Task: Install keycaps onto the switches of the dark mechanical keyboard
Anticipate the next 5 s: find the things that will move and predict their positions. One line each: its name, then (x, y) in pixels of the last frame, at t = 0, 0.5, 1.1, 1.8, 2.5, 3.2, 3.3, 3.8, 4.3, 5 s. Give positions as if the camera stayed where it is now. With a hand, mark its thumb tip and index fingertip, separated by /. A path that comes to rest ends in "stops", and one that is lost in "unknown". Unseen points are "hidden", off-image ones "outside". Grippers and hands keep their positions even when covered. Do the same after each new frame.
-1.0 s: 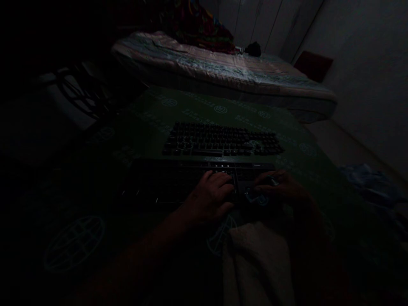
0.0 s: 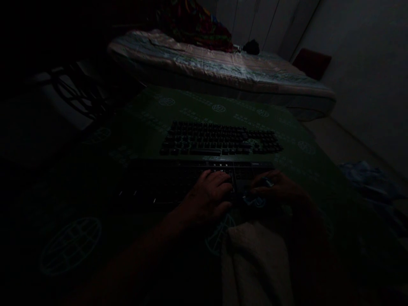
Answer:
small blue cleaning brush: (258, 194) (268, 191) (260, 189) (266, 192) (270, 187) (268, 180) (270, 181) (265, 171) (267, 167) (271, 175)
left hand: (229, 204)/(233, 191) (228, 204)/(232, 191) (227, 204)/(232, 191) (227, 204)/(232, 191) (224, 202)/(230, 190) (223, 202)/(229, 190) stops
right hand: (250, 194)/(251, 192) (256, 191)/(257, 190) (253, 188)/(254, 187) (259, 193)/(259, 190) (263, 185)/(264, 183) (262, 177)/(262, 177) (263, 175)/(263, 176) (261, 166)/(261, 168) (264, 164)/(264, 166) (265, 170)/(265, 171)

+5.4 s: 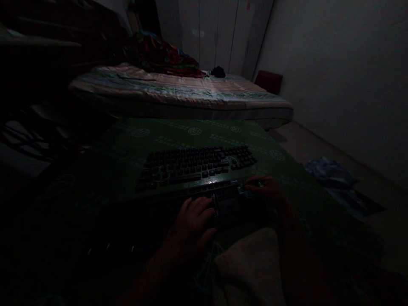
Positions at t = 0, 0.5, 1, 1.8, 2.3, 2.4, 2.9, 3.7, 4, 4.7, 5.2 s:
small blue cleaning brush: (250, 190) (252, 188) (252, 186) (254, 182) (253, 183) (253, 185) (257, 185) (246, 187) (248, 190) (255, 197) (256, 197)
right hand: (244, 187)/(244, 186) (247, 186)/(247, 185) (248, 183)/(248, 182) (248, 179)/(249, 179) (249, 179)/(249, 178) (249, 180)/(250, 180) (252, 181)/(253, 182) (241, 183)/(241, 184) (242, 186)/(243, 187) (246, 196)/(247, 195) (248, 197)/(249, 195)

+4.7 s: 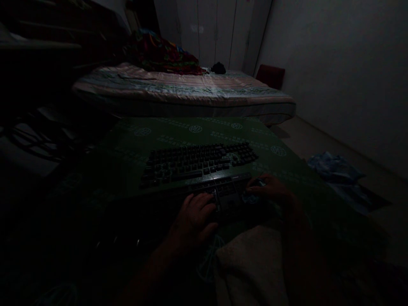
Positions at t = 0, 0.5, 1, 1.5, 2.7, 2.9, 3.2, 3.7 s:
small blue cleaning brush: (255, 192) (256, 192) (261, 191) (248, 191) (261, 183) (252, 181) stops
right hand: (247, 191)/(248, 191) (249, 192)/(249, 190) (255, 190)/(256, 188) (243, 189)/(242, 188) (255, 181)/(255, 180) (248, 178)/(247, 177) (249, 178)/(247, 179) (250, 180)/(250, 179)

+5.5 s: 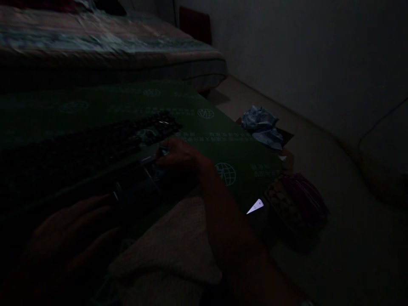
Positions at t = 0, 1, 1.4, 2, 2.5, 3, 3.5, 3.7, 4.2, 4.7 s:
small blue cleaning brush: (159, 162) (158, 170) (157, 169) (157, 179) (161, 176) (157, 182) (162, 171) (165, 178) stops
left hand: (106, 230)/(115, 209) (111, 233)/(115, 214) (111, 233)/(114, 214) (113, 233)/(116, 214) (115, 237)/(119, 216) stops
right hand: (158, 162)/(157, 164) (150, 170)/(150, 170) (148, 169)/(150, 167) (150, 179)/(152, 177) (152, 176)/(153, 175) (146, 181)/(151, 179) (154, 169)/(158, 168) (152, 176)/(158, 173) (152, 177)/(158, 174) (154, 179)/(158, 177)

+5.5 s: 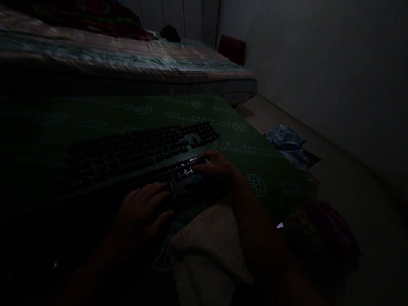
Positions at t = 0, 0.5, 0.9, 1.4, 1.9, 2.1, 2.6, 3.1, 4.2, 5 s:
small blue cleaning brush: (200, 172) (203, 175) (204, 174) (209, 181) (202, 177) (201, 172) (203, 169) (209, 165) (212, 164) (215, 166)
left hand: (167, 211)/(170, 196) (167, 214)/(170, 198) (166, 215)/(171, 199) (167, 216)/(170, 200) (166, 217)/(169, 202) (166, 218)/(170, 202) (166, 220)/(169, 203) (166, 219)/(169, 202) stops
right hand: (195, 169)/(195, 169) (197, 173)/(198, 172) (197, 174)/(199, 172) (200, 178)/(202, 177) (195, 173)/(196, 174) (196, 169)/(196, 169) (200, 167)/(200, 167) (206, 164)/(207, 164) (208, 160)/(209, 161) (210, 163)/(212, 163)

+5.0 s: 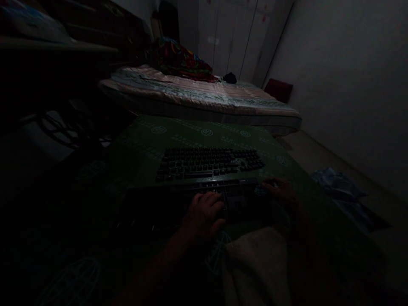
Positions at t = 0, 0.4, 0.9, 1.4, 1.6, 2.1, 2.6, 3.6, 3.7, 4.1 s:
small blue cleaning brush: (265, 189) (257, 188) (253, 189) (254, 187) (255, 188) (253, 188) (249, 189) (242, 194) stops
right hand: (261, 184)/(262, 185) (254, 184)/(252, 184) (251, 183)/(249, 183) (253, 182)/(251, 184) (255, 183)/(253, 183) (252, 184)/(249, 185) (249, 185)/(246, 187) (241, 191)/(240, 193) stops

